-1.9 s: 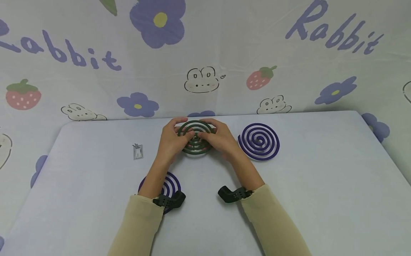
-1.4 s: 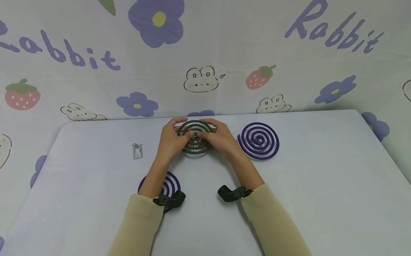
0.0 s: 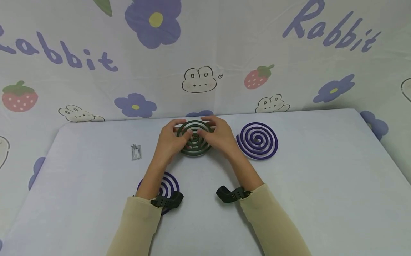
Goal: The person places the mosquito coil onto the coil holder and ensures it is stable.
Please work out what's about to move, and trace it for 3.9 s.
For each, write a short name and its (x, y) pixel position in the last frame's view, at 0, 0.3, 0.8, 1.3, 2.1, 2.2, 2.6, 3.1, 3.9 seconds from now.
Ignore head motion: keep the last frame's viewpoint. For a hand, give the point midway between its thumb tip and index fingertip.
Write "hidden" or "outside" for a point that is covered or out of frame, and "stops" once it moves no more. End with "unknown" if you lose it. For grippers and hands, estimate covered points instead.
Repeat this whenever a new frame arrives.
left hand: (194, 127) (192, 125) (191, 124) (190, 125) (182, 145) (181, 148) (167, 172) (160, 176) (161, 190)
right hand: (204, 125) (206, 122) (205, 122) (207, 121) (194, 132) (192, 135) (176, 159) (170, 178) (167, 187)

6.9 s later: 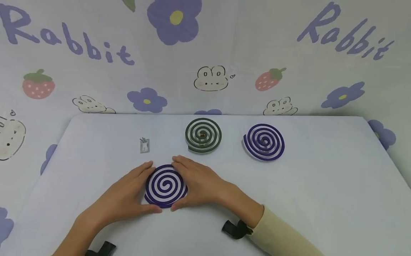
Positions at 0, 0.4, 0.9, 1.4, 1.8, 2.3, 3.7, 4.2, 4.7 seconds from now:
purple spiral mosquito coil: (166, 186) (166, 183) (164, 175) (162, 170) (161, 163) (157, 154) (143, 132) (141, 136) (144, 136)
left hand: (166, 182) (166, 179) (164, 174) (164, 167) (161, 159) (157, 147) (142, 125) (140, 125) (143, 127)
right hand: (179, 179) (178, 176) (177, 171) (176, 166) (173, 155) (168, 143) (156, 122) (153, 124) (155, 125)

